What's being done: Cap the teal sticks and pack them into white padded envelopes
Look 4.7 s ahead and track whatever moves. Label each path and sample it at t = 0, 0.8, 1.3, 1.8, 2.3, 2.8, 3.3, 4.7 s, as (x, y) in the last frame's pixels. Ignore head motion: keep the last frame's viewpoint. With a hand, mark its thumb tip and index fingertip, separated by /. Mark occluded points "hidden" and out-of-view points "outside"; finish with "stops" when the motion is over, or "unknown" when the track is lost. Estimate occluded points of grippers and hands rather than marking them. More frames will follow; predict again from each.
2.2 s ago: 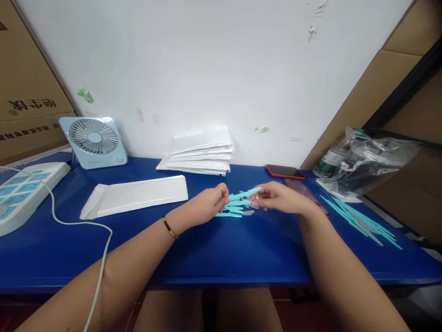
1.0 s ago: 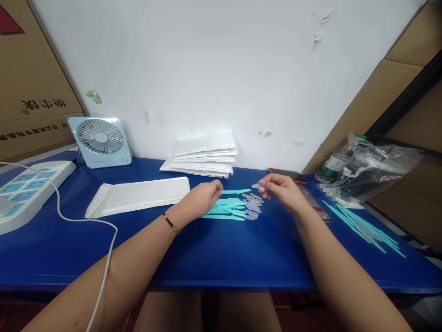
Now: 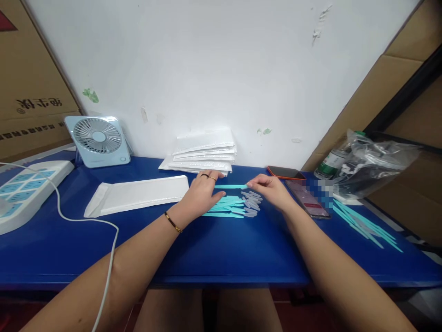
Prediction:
teal stick: (228, 186) (237, 186) (225, 187) hidden hidden hidden hidden hidden
clear plastic cap: (245, 186) (253, 190) (237, 190) hidden hidden hidden hidden hidden
clear plastic cap: hidden hidden hidden (242, 190) (240, 192) (229, 189) stops
clear plastic cap: hidden hidden hidden hidden hidden hidden (246, 196) (256, 199)
left hand: (224, 192)/(224, 182) (224, 207)/(220, 208) (223, 203)/(220, 207) (218, 193)/(217, 198) (218, 193)/(217, 197) (219, 197)/(218, 192) (219, 201)/(216, 203) (218, 205)/(216, 208)
right hand: (249, 184)/(249, 186) (255, 196)/(257, 196) (239, 194)/(240, 194) (248, 191)/(246, 191) (245, 193)/(243, 189) (250, 197)/(248, 195) (251, 196)/(250, 197) (261, 203)/(262, 202)

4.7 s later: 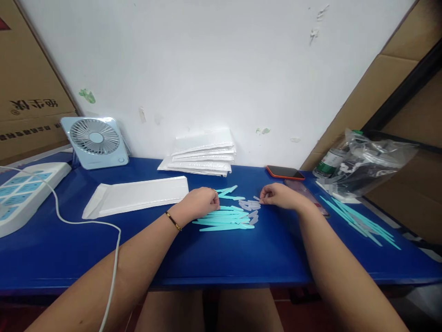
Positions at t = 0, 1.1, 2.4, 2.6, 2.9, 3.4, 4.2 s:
teal stick: hidden hidden (229, 210) (226, 190) (225, 190) (224, 189) (228, 189)
clear plastic cap: (257, 198) (247, 188) hidden hidden hidden hidden hidden
clear plastic cap: hidden hidden (254, 190) (248, 190) (243, 189) stops
left hand: (218, 205)/(217, 209) (221, 195)/(218, 197) (218, 208)/(217, 211) (216, 196)/(215, 199) (214, 192)/(213, 196) (213, 188)/(212, 192) (216, 192)/(215, 195)
right hand: (262, 203)/(262, 201) (252, 192)/(252, 190) (257, 192)/(258, 194) (254, 189)/(252, 192) (249, 188)/(247, 191) (251, 187)/(248, 190) (247, 189)/(246, 192)

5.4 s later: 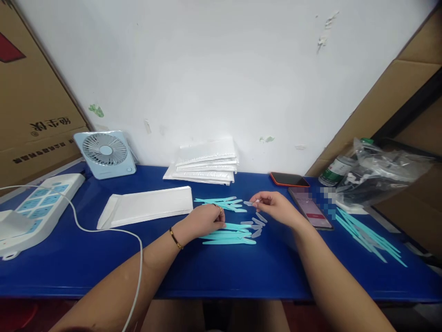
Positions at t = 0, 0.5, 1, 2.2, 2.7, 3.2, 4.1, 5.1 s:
teal stick: (233, 226) (227, 203) (230, 203) hidden hidden hidden hidden hidden
left hand: (226, 224)/(221, 224) (218, 205)/(217, 207) (221, 208)/(220, 208) (223, 211)/(218, 214) (224, 208)/(220, 209) (222, 206)/(219, 208) (224, 207)/(224, 203) (225, 215)/(223, 217)
right hand: (254, 205)/(252, 204) (258, 202)/(255, 205) (254, 203)/(246, 209) (255, 198)/(255, 198) (248, 198)/(253, 203) (253, 193)/(257, 199) (246, 198)/(250, 203) (255, 202)/(253, 201)

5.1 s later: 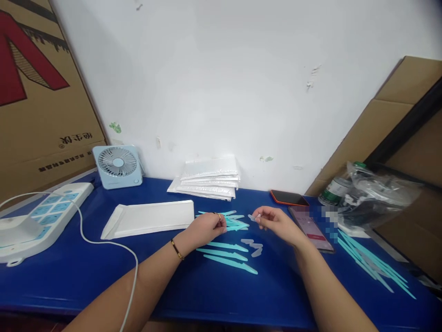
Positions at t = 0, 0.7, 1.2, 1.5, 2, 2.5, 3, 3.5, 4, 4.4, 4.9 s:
teal stick: (227, 245) (227, 245) (227, 245) (227, 245) (227, 245) (227, 245) (232, 235) (234, 225) (230, 225) hidden hidden
teal stick: (222, 254) (222, 254) (222, 254) (222, 254) (222, 254) (222, 254) (222, 254) (222, 254) (222, 254) (232, 234) (233, 222)
clear plastic cap: (251, 218) (247, 244) (246, 220) (245, 218) (246, 218) (245, 220) hidden hidden hidden hidden hidden
clear plastic cap: hidden hidden (258, 246) (258, 246) (258, 246) (258, 246) (252, 232) (244, 225) hidden hidden hidden
clear plastic cap: hidden hidden (259, 255) (259, 255) (259, 255) (259, 255) (259, 255) (259, 255) (259, 255) (254, 227) (252, 212)
left hand: (226, 231)/(224, 233) (223, 219)/(221, 222) (221, 219)/(221, 221) (221, 218)/(221, 221) (222, 218)/(221, 220) (225, 220)/(226, 220) (223, 235)/(220, 236) (223, 228)/(221, 228) (227, 234)/(228, 226) (226, 236)/(223, 237) (227, 225)/(224, 226)
right hand: (256, 219)/(254, 218) (251, 244)/(247, 241) (251, 221)/(245, 222) (249, 220)/(244, 221) (251, 220)/(246, 220) (247, 225)/(243, 220) (255, 237)/(256, 235) (248, 232)/(248, 231) (253, 242)/(251, 234) (256, 233)/(255, 228) (254, 212)/(253, 212)

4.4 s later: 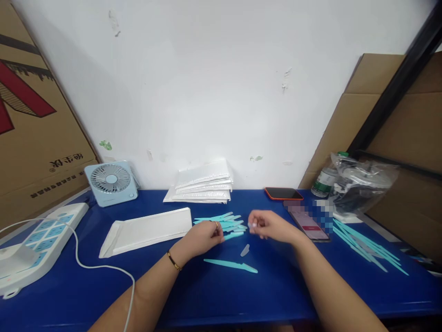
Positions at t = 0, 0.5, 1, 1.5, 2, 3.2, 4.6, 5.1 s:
bunch of capped teal sticks: hidden hidden hidden hidden hidden (228, 223) (262, 255) (280, 247)
teal stick: (229, 236) (230, 224) (230, 223) hidden hidden hidden hidden hidden
teal stick: (231, 265) (231, 265) (231, 265) (233, 265) (231, 225) hidden hidden hidden
clear plastic cap: (250, 226) (246, 212) (242, 219) hidden hidden hidden hidden hidden
clear plastic cap: (245, 250) (245, 250) (245, 250) (244, 249) (248, 213) hidden hidden hidden
left hand: (224, 239)/(221, 240) (223, 227)/(221, 229) (224, 227)/(221, 230) (229, 266)/(229, 253) (224, 229)/(221, 230) (224, 234)/(222, 218) (261, 279)/(233, 219) (172, 215)/(165, 217)
right hand: (252, 232)/(251, 227) (248, 212)/(248, 211) (243, 222)/(241, 219) (248, 254)/(244, 248) (251, 210)/(251, 209) (238, 233)/(234, 214) (252, 243)/(246, 236) (265, 241)/(262, 237)

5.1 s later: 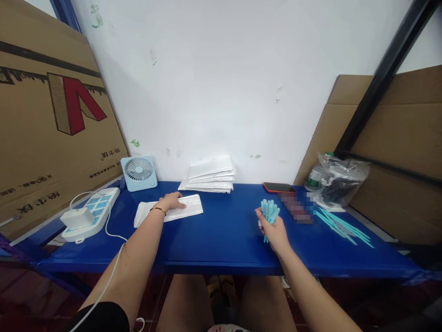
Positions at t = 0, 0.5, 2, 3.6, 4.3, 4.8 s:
white padded envelope: (171, 209) (213, 203) (233, 197) (242, 224) (266, 190) (249, 181)
bunch of capped teal sticks: (269, 217) (252, 214) (236, 174) hidden hidden hidden
left hand: (187, 197)/(182, 198) (200, 194)/(192, 188) (237, 193)/(239, 183) (237, 244)/(237, 241) (232, 229)/(229, 224) (234, 236)/(233, 227)
right hand: (257, 212)/(256, 212) (240, 212)/(247, 217) (241, 173)/(237, 167) (259, 245)/(256, 245) (282, 191)/(280, 190) (263, 177)/(263, 176)

